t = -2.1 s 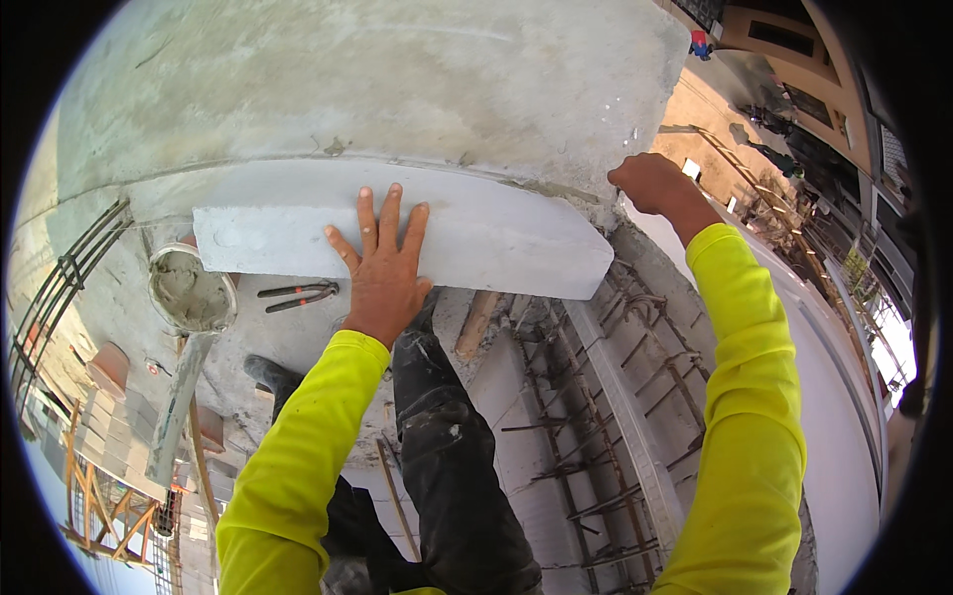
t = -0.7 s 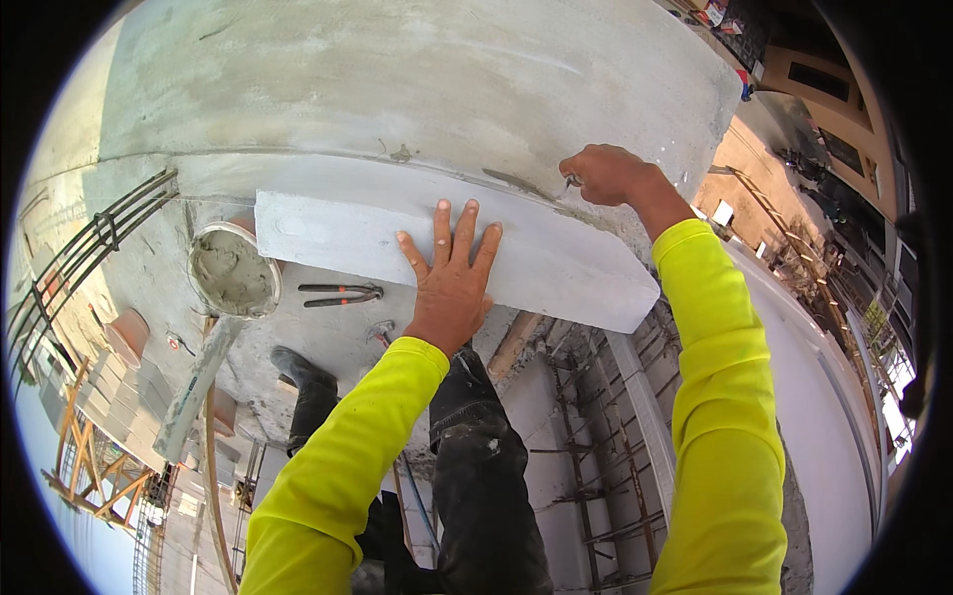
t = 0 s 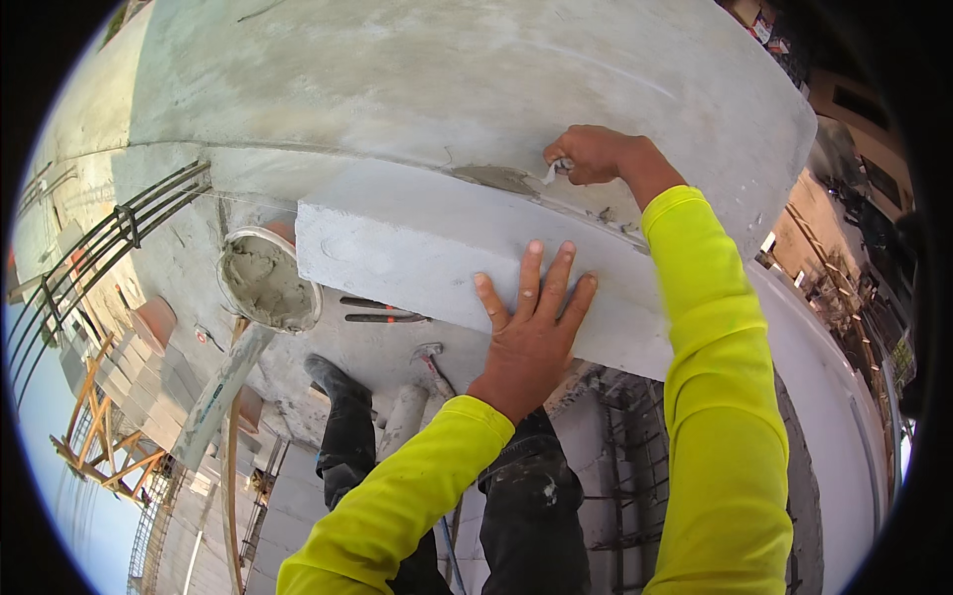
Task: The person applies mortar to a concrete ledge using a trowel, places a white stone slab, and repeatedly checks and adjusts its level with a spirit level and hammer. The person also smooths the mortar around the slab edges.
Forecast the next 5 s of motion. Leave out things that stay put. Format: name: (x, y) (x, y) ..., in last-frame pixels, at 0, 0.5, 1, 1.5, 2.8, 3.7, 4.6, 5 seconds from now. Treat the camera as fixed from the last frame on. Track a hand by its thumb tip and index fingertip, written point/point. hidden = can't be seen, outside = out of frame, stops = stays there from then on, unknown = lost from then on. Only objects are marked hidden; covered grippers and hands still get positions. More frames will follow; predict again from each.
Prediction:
metal mortar trowel: (514, 180) (605, 216) (597, 226) (662, 262) (300, 296) (718, 260) (663, 260) (702, 262)
right hand: (579, 171)/(554, 167) (667, 201)/(650, 200) (664, 214)/(658, 217) (714, 266)/(702, 261) (319, 289)/(322, 274) (779, 295)/(770, 264) (721, 271)/(712, 261) (753, 272)/(745, 263)

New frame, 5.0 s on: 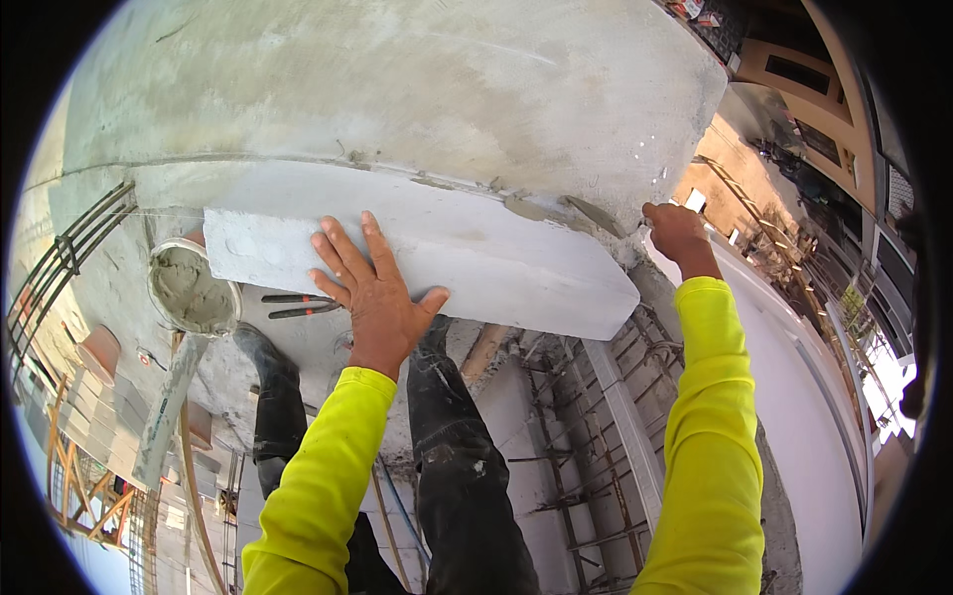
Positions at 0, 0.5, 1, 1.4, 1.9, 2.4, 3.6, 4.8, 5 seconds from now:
metal mortar trowel: (605, 220) (597, 219) (537, 209) (548, 188) (523, 197) (511, 192) (463, 187) (566, 195) (496, 138)
right hand: (659, 224)/(651, 216) (656, 231)/(646, 218) (604, 205)/(585, 192) (613, 191)/(596, 177) (586, 188)/(566, 177) (576, 188)/(563, 178) (527, 177)/(523, 174) (631, 209)/(621, 196) (578, 186)/(578, 159)

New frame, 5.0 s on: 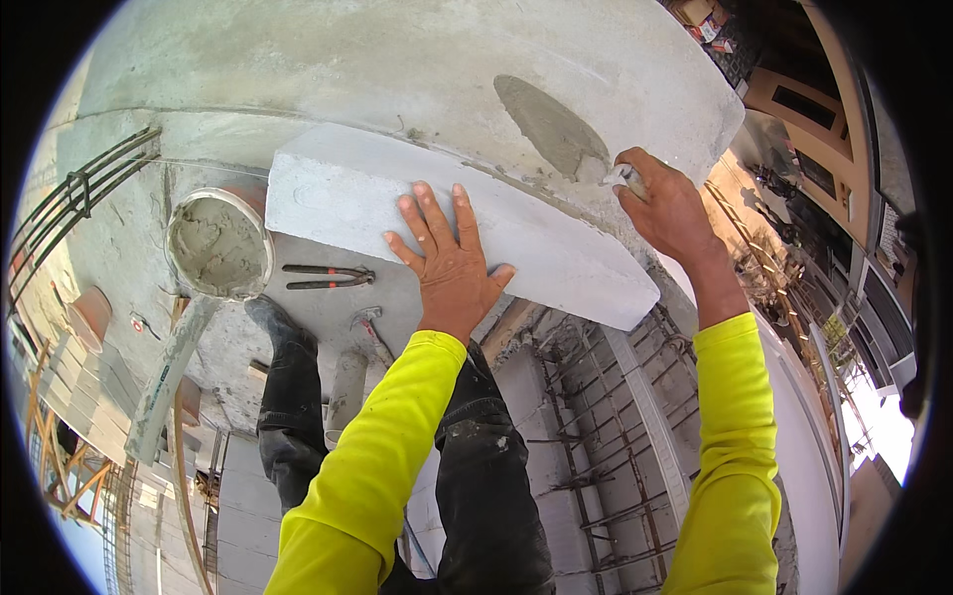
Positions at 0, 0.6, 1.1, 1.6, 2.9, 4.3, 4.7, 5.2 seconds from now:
metal mortar trowel: (566, 140) (232, 267) (237, 268) (371, 249) (629, 235) (600, 227) (601, 215) (531, 183)
left hand: (508, 266)/(452, 190) (387, 414)/(362, 369) (362, 408)/(347, 367) (357, 378)/(332, 340) (428, 242)/(352, 173) (438, 247)/(357, 172) stops
right hand: (631, 192)/(632, 169) (265, 251)/(267, 244) (261, 305)/(273, 289) (420, 304)/(402, 268) (678, 254)/(670, 241) (653, 236)/(643, 223) (654, 230)/(645, 215) (594, 194)/(580, 178)

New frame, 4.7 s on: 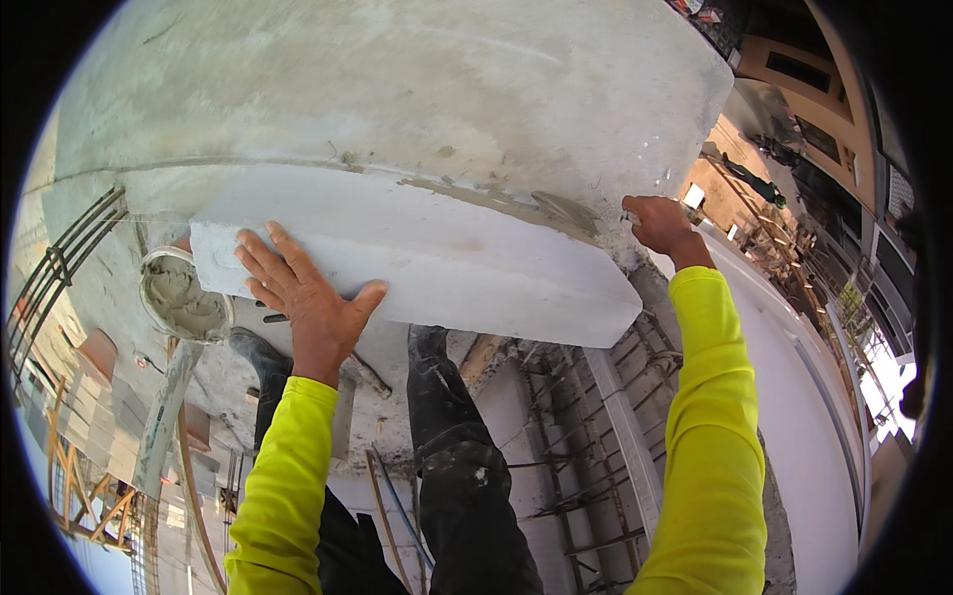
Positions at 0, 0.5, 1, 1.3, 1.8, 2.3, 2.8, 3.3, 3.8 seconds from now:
metal mortar trowel: (576, 213) (486, 189) (407, 185) (407, 175) (366, 175) (405, 174) (578, 228) (574, 219) (544, 185)
right hand: (639, 224)/(627, 208) (560, 193)/(542, 176) (486, 168)/(468, 160) (481, 158)/(465, 153) (447, 147)/(432, 144) (485, 150)/(472, 146) (633, 230)/(628, 223) (639, 220)/(626, 213) (605, 188)/(591, 178)

